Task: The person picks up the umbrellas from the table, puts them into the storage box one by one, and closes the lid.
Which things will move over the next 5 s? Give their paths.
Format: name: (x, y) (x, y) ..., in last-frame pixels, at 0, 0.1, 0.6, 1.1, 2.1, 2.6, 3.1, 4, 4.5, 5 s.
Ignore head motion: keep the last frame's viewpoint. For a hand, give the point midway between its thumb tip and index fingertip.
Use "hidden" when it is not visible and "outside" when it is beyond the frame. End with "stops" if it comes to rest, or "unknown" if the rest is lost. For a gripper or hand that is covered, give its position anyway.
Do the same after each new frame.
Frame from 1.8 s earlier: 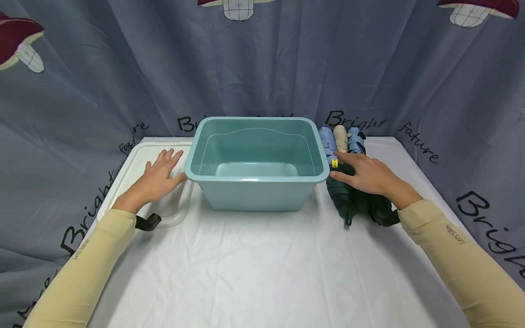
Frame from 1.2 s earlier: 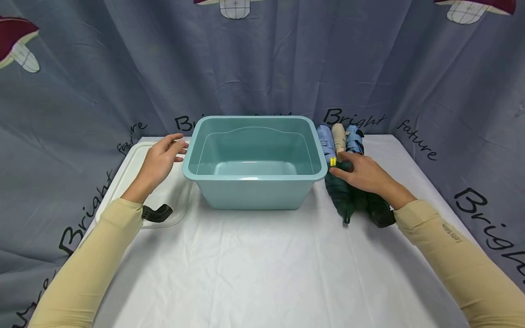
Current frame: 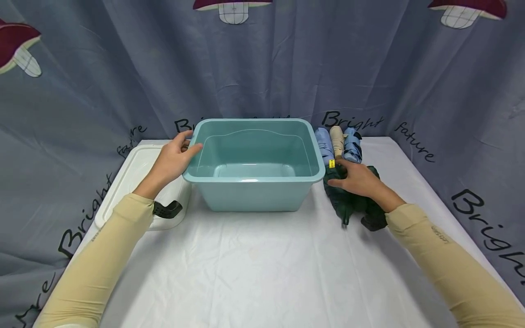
dark green folded umbrella with yellow tag: (338, 192) (338, 192) (334, 193) (335, 194) (334, 194) (333, 193) (335, 191) (340, 165) (339, 152) (336, 139)
right hand: (338, 171) (338, 172) (337, 174) (336, 174) (333, 177) (332, 175) (336, 170) (341, 148) (340, 133) (337, 120)

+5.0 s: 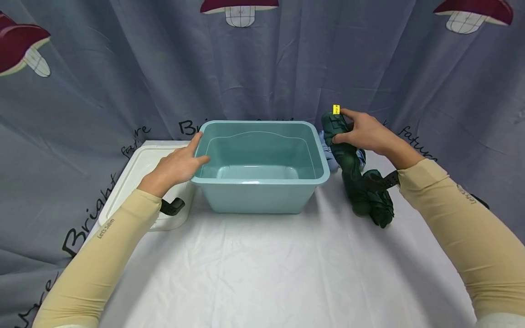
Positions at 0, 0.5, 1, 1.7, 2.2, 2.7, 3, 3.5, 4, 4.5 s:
dark green folded umbrella with yellow tag: (341, 142) (332, 135) (314, 133) (282, 137) (262, 142) (248, 151) (242, 156) (236, 162) (232, 165) (228, 168)
right hand: (342, 123) (333, 116) (313, 115) (279, 121) (258, 130) (243, 144) (241, 156) (236, 162) (231, 167) (228, 168)

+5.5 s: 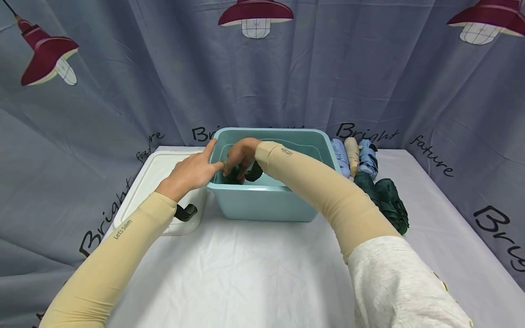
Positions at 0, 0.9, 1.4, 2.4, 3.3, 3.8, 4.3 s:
right hand: (232, 172) (242, 169) (249, 161) (288, 149) (331, 147) (353, 152) (367, 161)

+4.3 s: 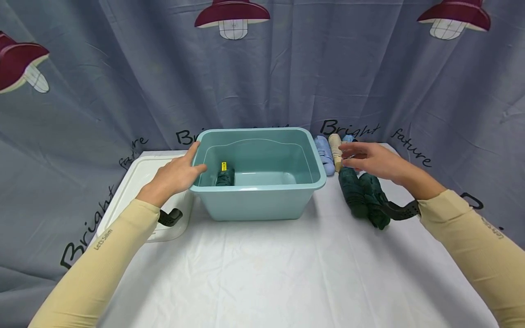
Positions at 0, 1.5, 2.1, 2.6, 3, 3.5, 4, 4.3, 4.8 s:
right hand: (347, 156) (355, 178) (356, 179) (353, 179) (349, 178) (351, 178) (354, 178) (354, 176) (352, 167)

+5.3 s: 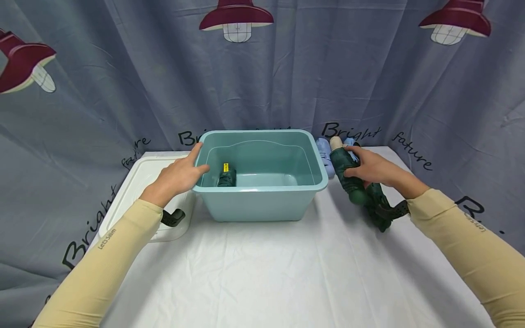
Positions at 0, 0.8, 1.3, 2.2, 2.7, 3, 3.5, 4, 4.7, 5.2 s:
dark green folded umbrella with round handle: (348, 176) (343, 159) (337, 150) (313, 140) (298, 139) (289, 142) (274, 147) (263, 155) (254, 167) (252, 174)
right hand: (350, 160) (345, 145) (337, 134) (312, 124) (296, 125) (286, 128) (272, 136) (260, 145) (250, 159) (251, 175)

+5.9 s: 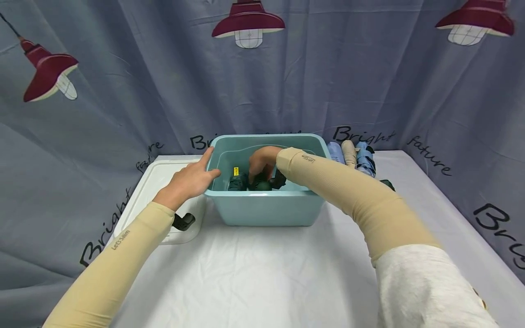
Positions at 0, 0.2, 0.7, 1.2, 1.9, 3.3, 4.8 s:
dark green folded umbrella with round handle: (259, 181) (257, 181) (249, 183) stops
right hand: (259, 182) (256, 183) (251, 183) (250, 177) (252, 176) (308, 150) (373, 152)

